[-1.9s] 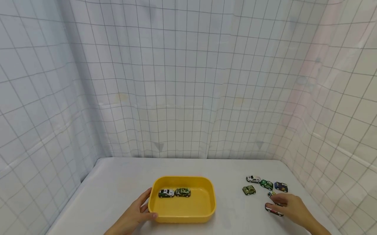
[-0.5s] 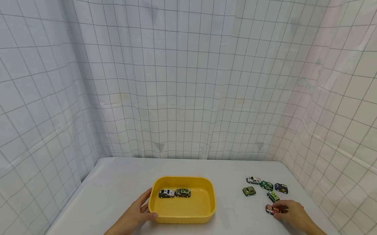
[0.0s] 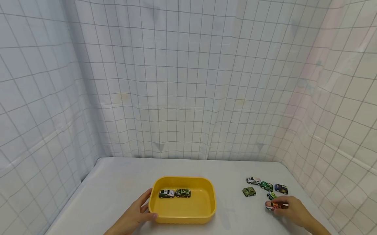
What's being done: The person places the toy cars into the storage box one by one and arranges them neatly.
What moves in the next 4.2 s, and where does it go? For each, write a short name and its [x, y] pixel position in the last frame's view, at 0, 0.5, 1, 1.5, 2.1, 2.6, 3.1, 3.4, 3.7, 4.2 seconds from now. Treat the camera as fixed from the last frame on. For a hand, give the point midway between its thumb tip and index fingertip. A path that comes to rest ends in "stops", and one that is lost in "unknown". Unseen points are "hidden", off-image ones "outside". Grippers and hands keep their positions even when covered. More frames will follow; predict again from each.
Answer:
red and white toy car: [275, 206] [271, 198] [264, 192] [255, 188] [248, 184] [241, 183] [233, 184] [228, 183] [224, 182] [211, 184]
right hand: [265, 206] [262, 199] [254, 193] [246, 188] [239, 185] [231, 184] [225, 184] [219, 184] [214, 183] [202, 185]

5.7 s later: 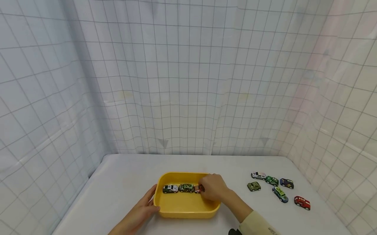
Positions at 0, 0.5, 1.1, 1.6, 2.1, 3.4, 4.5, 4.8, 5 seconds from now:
right hand: [196, 190] [198, 189] [192, 185] [198, 182] [207, 181] [233, 183] [253, 185] [262, 187] [268, 189]

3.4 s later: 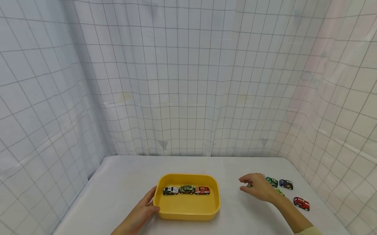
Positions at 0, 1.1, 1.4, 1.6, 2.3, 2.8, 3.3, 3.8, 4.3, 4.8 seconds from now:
red toy van: [302, 204] [302, 204] [302, 204] [302, 204] [302, 204] [302, 204] [302, 201] [303, 201] [293, 189] [283, 183]
right hand: [233, 184] [253, 186] [262, 188] [267, 190] [283, 193] [291, 197] [292, 202] [292, 199] [283, 188] [271, 182]

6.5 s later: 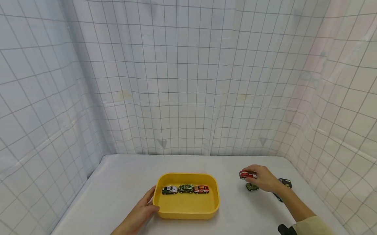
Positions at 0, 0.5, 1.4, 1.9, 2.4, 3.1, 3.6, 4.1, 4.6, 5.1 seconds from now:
red toy van: [248, 174] [236, 176] [218, 179] [206, 183] [195, 187] [180, 191] [172, 195] stops
right hand: [237, 175] [226, 177] [208, 180] [196, 183] [185, 187] [171, 191] [163, 195] stops

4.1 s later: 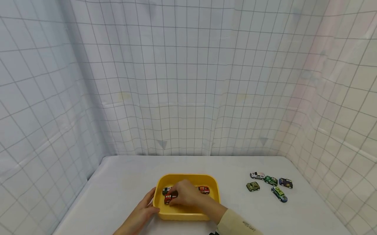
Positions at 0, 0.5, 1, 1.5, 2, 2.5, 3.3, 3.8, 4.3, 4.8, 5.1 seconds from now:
right hand: [162, 199] [162, 199] [162, 197] [167, 193] [175, 190] [186, 186] [200, 185] [208, 185] [217, 184] [229, 183] [239, 184]

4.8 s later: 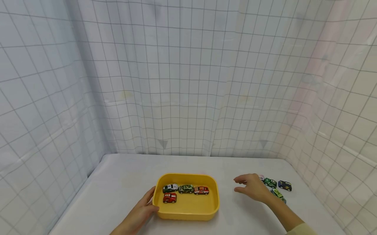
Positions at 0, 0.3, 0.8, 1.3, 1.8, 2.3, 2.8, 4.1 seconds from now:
lime green and blue toy car: [279, 195] [279, 195] [279, 195] [279, 195] [278, 196] [278, 194] [279, 193] [265, 183]
right hand: [228, 184] [238, 185] [252, 186] [263, 188] [271, 191] [270, 194] [270, 193] [258, 184]

